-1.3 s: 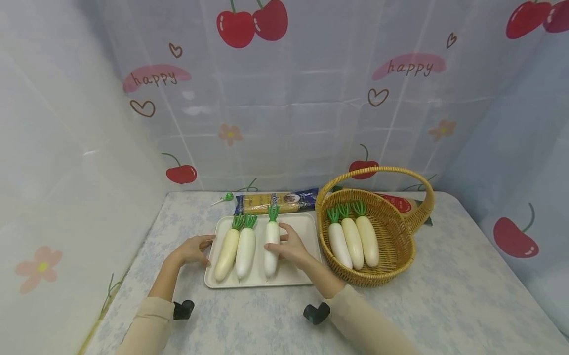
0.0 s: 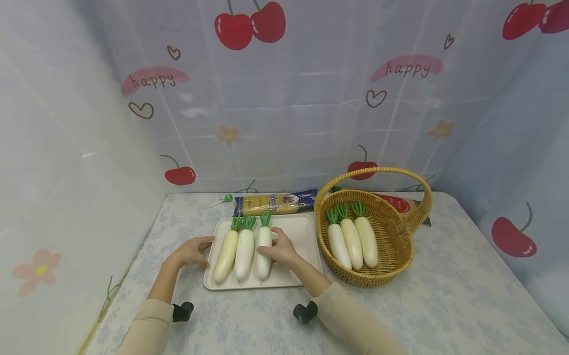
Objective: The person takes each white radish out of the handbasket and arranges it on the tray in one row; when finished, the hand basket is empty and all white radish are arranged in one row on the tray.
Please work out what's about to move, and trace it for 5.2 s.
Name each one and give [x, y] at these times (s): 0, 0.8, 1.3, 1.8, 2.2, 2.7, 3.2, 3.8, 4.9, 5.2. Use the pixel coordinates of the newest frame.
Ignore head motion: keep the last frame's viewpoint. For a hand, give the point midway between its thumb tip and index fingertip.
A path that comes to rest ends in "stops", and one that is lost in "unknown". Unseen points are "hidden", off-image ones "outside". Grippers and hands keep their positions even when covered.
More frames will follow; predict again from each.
right hand: [267, 238] [265, 241] [264, 242] [267, 243] [266, 245] [268, 243] [270, 246] [266, 247] [278, 245] [280, 248]

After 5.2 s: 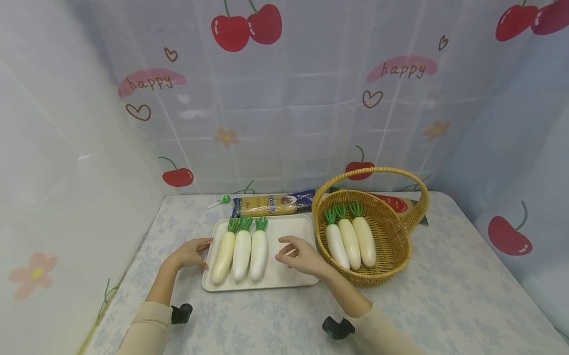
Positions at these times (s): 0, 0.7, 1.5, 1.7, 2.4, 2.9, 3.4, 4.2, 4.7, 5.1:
right hand: [279, 248] [318, 240] [361, 218] [364, 217] [367, 221] [366, 226] [364, 228] [365, 227] [366, 223] [368, 222]

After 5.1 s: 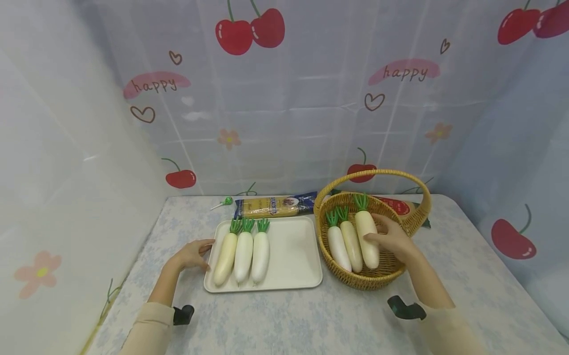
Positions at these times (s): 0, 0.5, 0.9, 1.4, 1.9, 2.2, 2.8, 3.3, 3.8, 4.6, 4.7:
cream-white radish with green leaves: [367, 237] [370, 241] [369, 250] [361, 258] [354, 268] [346, 273] [332, 277] [316, 273] [297, 266] [283, 257] [283, 256]
right hand: [370, 224] [372, 227] [371, 234] [364, 245] [356, 255] [349, 260] [332, 264] [317, 260] [299, 253] [286, 245] [287, 243]

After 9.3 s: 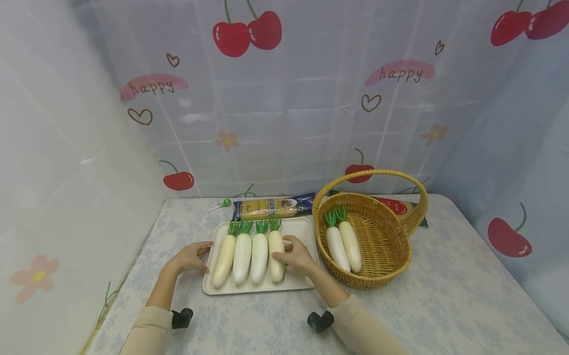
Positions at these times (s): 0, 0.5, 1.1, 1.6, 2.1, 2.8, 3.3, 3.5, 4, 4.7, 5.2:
right hand: [281, 246] [280, 245] [284, 245] [286, 244] [307, 238] [338, 229] [344, 230] [343, 234] [341, 235] [352, 231] [354, 233]

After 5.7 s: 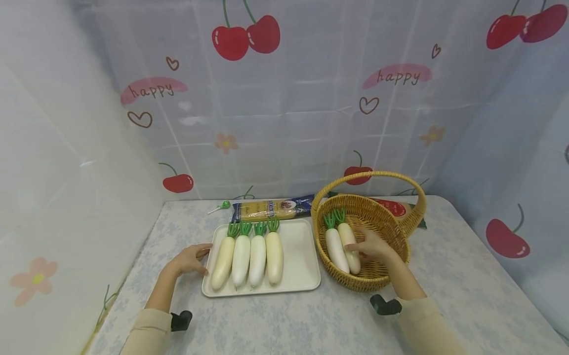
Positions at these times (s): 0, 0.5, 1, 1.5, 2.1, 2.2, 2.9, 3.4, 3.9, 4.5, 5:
cream-white radish with green leaves: [349, 247] [350, 246] [350, 246] [351, 245] [354, 239] [354, 238] [361, 237] [368, 240] [372, 251] [366, 263] [342, 282]
right hand: [352, 238] [354, 240] [354, 238] [354, 239] [354, 232] [355, 232] [363, 231] [372, 232] [378, 247] [372, 260] [347, 278]

